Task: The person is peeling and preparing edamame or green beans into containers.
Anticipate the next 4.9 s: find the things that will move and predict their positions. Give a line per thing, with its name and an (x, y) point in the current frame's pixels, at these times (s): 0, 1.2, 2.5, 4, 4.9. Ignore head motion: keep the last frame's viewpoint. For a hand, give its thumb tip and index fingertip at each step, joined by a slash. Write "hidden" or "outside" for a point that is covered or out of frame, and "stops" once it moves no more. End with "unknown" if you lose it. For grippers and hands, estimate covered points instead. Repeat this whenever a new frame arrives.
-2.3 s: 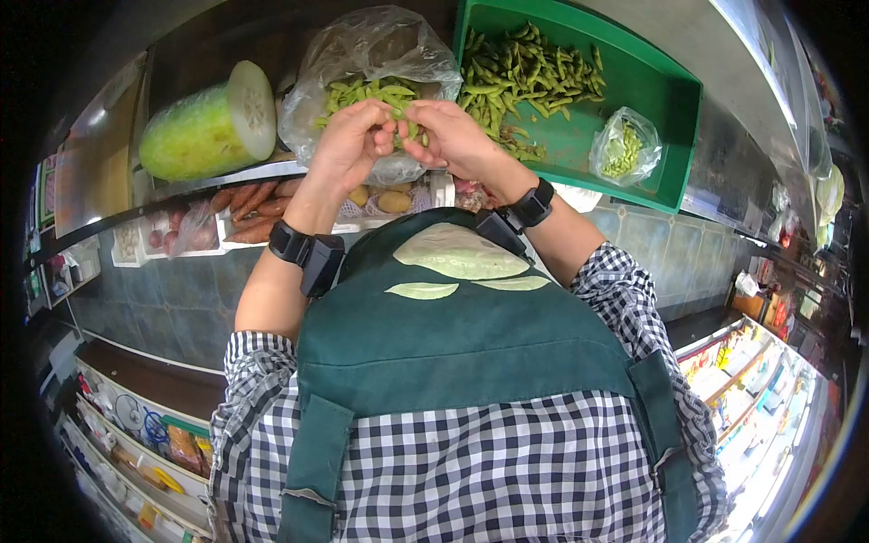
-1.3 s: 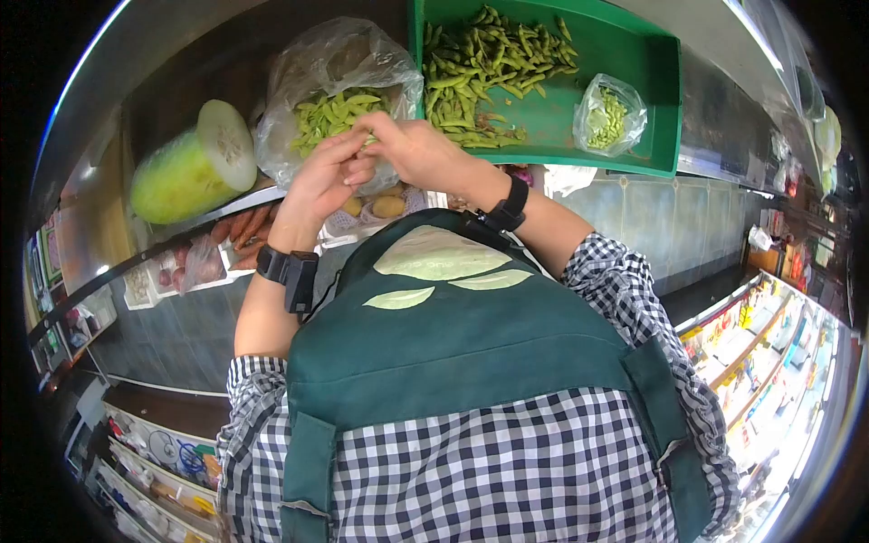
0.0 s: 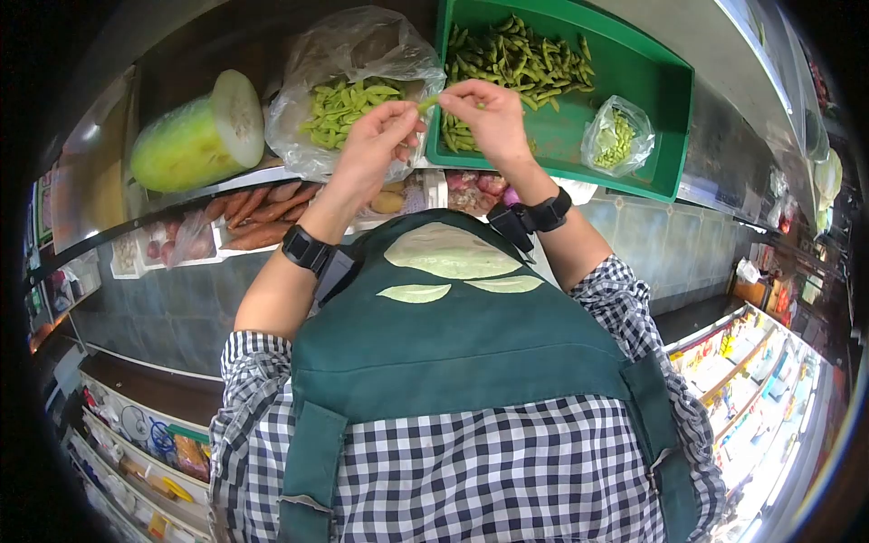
green edamame pod: (428, 103) (394, 114) (391, 141) hidden hidden
green edamame pod: hidden hidden hidden (386, 121) (368, 115)
left hand: (412, 112)/(420, 111) (365, 108)/(375, 103) (388, 125)/(390, 135) (376, 116)/(379, 113) (361, 112)/(364, 109)
right hand: (446, 96)/(447, 95) (404, 112)/(410, 105) (395, 149)/(408, 142) (389, 119)/(391, 120) (374, 107)/(383, 114)

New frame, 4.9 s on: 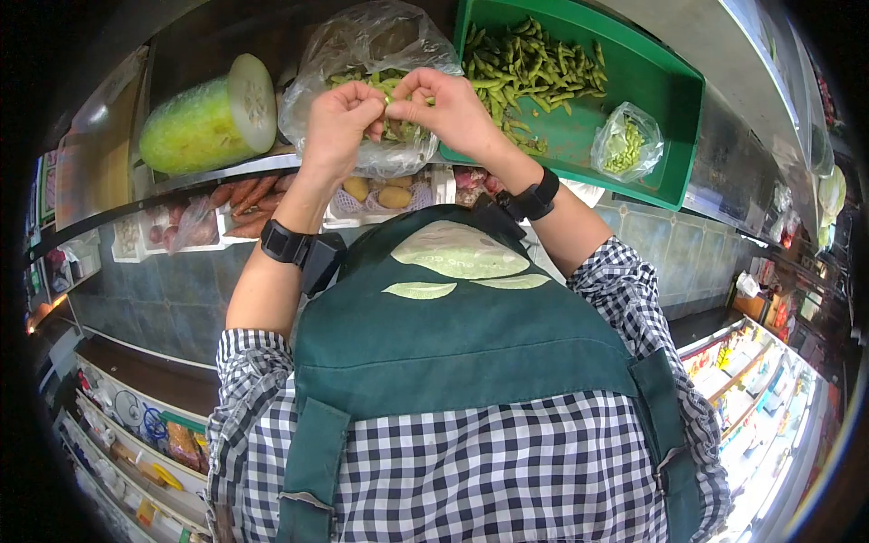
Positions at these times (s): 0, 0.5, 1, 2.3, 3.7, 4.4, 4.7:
left hand: (380, 100)/(383, 97) (379, 100)/(384, 101) (387, 105)/(396, 95) (403, 115)/(409, 119) (384, 113)/(382, 116) (416, 116)/(415, 118) (432, 115)/(428, 128)
right hand: (395, 96)/(402, 103) (401, 99)/(394, 101) (493, 131)/(496, 128) (432, 129)/(438, 123) (409, 122)/(406, 136) (512, 131)/(516, 126) (469, 113)/(478, 104)

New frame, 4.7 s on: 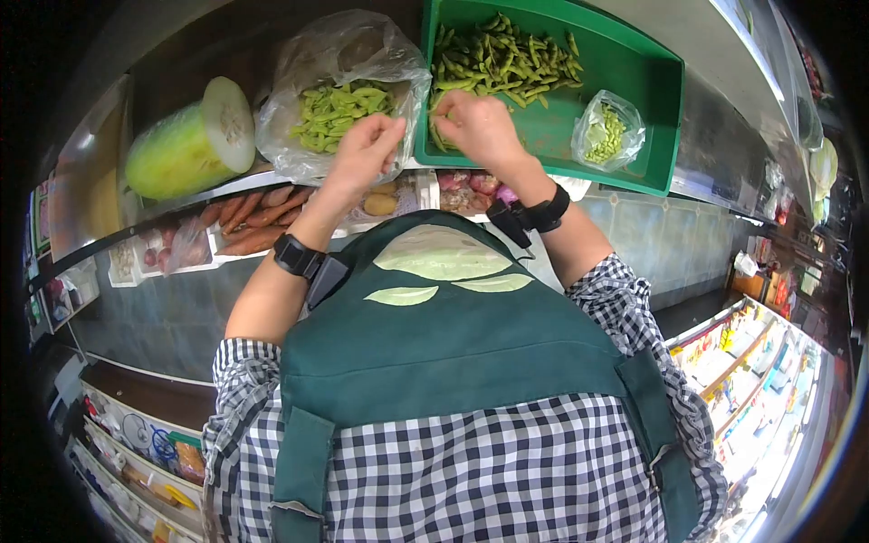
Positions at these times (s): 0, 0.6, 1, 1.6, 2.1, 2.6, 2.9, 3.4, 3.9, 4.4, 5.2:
green edamame pod: (433, 119) (370, 119) (369, 124) (359, 120) (366, 132) hidden hidden hidden hidden hidden hidden
green edamame pod: hidden hidden hidden hidden hidden hidden hidden (398, 119) (372, 111) (372, 114) (369, 124)
left hand: (400, 122)/(399, 135) (361, 114)/(366, 118) (360, 121)/(369, 121) (362, 129)/(367, 133) (361, 134)/(364, 133) (364, 121)/(369, 118) (385, 128)/(390, 125) (389, 117)/(395, 110) (361, 112)/(365, 104) (360, 115)/(363, 108) (361, 112)/(364, 120)
right hand: (439, 116)/(448, 107) (385, 129)/(398, 123) (391, 136)/(396, 128) (371, 113)/(383, 143) (373, 132)/(377, 143) (489, 114)/(492, 112) (485, 126)/(491, 118) (406, 121)/(406, 125) (380, 105)/(382, 114) (382, 110)/(384, 120) (367, 122)/(377, 129)

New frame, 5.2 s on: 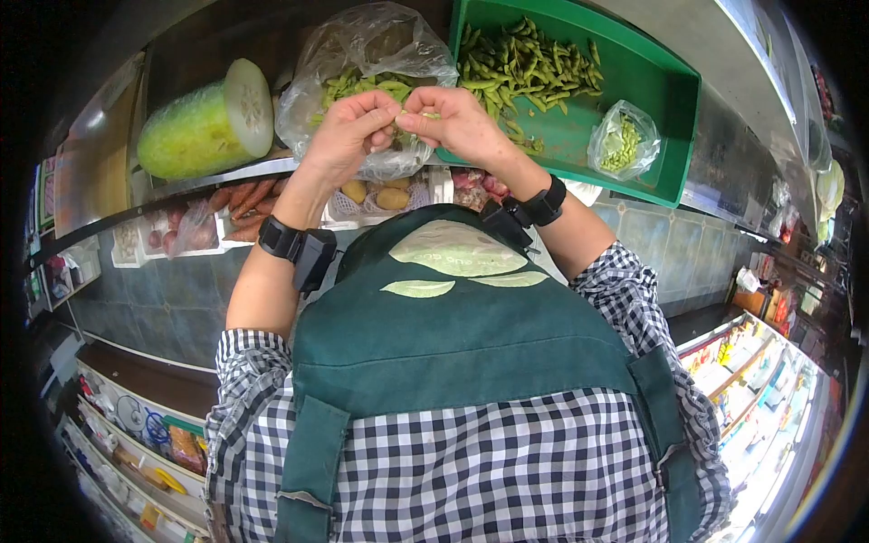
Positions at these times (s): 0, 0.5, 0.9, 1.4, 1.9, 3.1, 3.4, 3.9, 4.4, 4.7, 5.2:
green edamame pod: (401, 115) (373, 89) hidden hidden hidden hidden hidden hidden hidden hidden hidden
green edamame pod: hidden hidden hidden (440, 110) (395, 112) (391, 118) (395, 119) hidden hidden hidden hidden
green edamame pod: hidden hidden hidden hidden hidden hidden hidden hidden hidden (490, 123) (395, 107)
handful of shelled edamame beans: hidden (512, 118) hidden hidden hidden (417, 134) (416, 132) (462, 129) hidden hidden hidden
left hand: (393, 103)/(395, 112) (374, 95)/(375, 87) (408, 113)/(411, 99) (426, 106)/(427, 124) (380, 101)/(379, 112) (383, 117)/(384, 122) (387, 116)/(392, 121) (371, 98)/(369, 109) (404, 111)/(405, 114) (408, 121)/(410, 129) (385, 100)/(385, 117)
right hand: (399, 114)/(407, 122) (515, 82)/(499, 95) (524, 128)/(533, 123) (447, 114)/(457, 106) (415, 116)/(417, 111) (394, 104)/(399, 129) (399, 106)/(395, 118) (452, 98)/(453, 114) (520, 132)/(524, 127) (500, 121)/(506, 117) (406, 116)/(414, 110)

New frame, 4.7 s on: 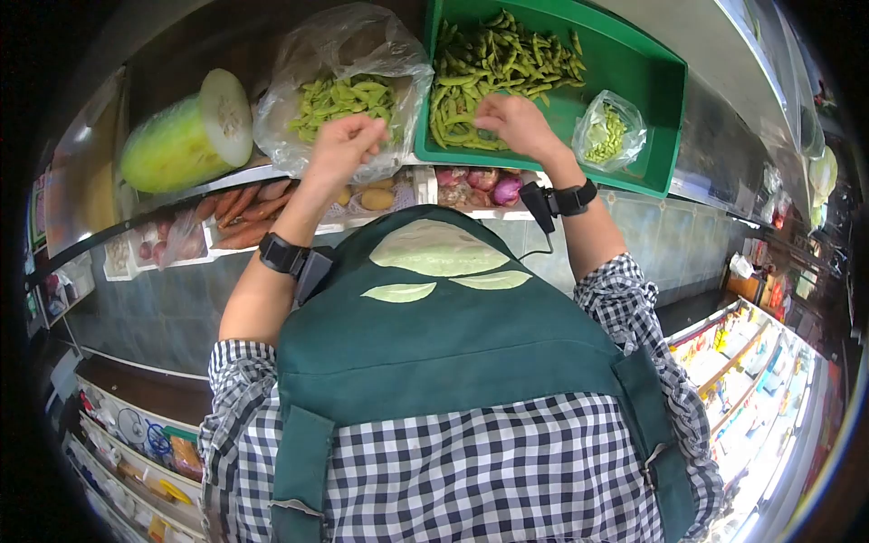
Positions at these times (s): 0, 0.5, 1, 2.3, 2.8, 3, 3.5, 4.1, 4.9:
green edamame pod: (468, 119) (367, 110) (363, 117) hidden hidden hidden hidden hidden hidden
green edamame pod: hidden hidden hidden hidden hidden hidden hidden (477, 125) (381, 130)
handful of shelled edamame beans: hidden hidden hidden (638, 129) (610, 131) hidden hidden hidden hidden
left hand: (383, 123)/(386, 131) (357, 103)/(358, 121) (353, 116)/(354, 123) (353, 120)/(355, 114) (359, 126)/(363, 124) (361, 131)/(365, 128) (375, 134)/(377, 134) (391, 132)/(391, 133) (371, 121)/(375, 122)
right hand: (479, 118)/(485, 113) (380, 118)/(387, 112) (391, 122)/(386, 115) (655, 110)/(642, 111) (632, 112)/(631, 108) (623, 108)/(625, 103) (502, 138)/(499, 134) (482, 121)/(482, 119) (397, 137)/(402, 130)

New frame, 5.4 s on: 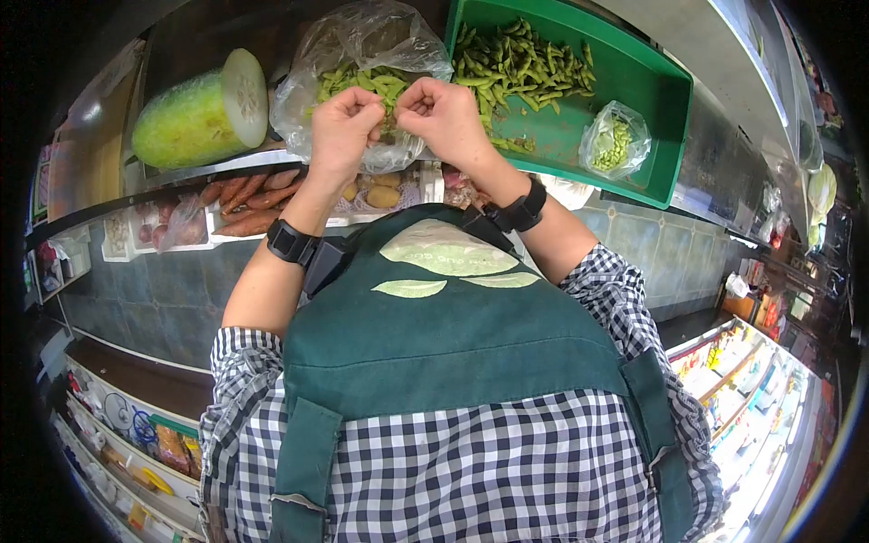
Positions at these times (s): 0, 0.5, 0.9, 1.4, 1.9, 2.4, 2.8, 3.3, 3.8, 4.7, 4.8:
green edamame pod: hidden hidden hidden hidden (476, 128) (426, 121) (398, 116) (378, 105) (373, 116) hidden hidden
left hand: (380, 103)/(382, 102) (391, 99)/(392, 105) (382, 110)/(390, 115) (357, 109)/(358, 99) (390, 119)/(396, 113) (406, 115)/(410, 126) (387, 116)/(392, 125) (373, 101)/(379, 108) (372, 110)/(374, 113) (383, 103)/(387, 112) (398, 108)/(399, 115)
right hand: (399, 111)/(405, 104) (403, 111)/(409, 107) (399, 116)/(394, 107) (516, 116)/(511, 117) (488, 128)/(485, 122) (440, 129)/(444, 116) (418, 129)/(419, 116) (396, 110)/(393, 115) (377, 107)/(384, 118) (505, 131)/(506, 121) (503, 141)/(505, 132)

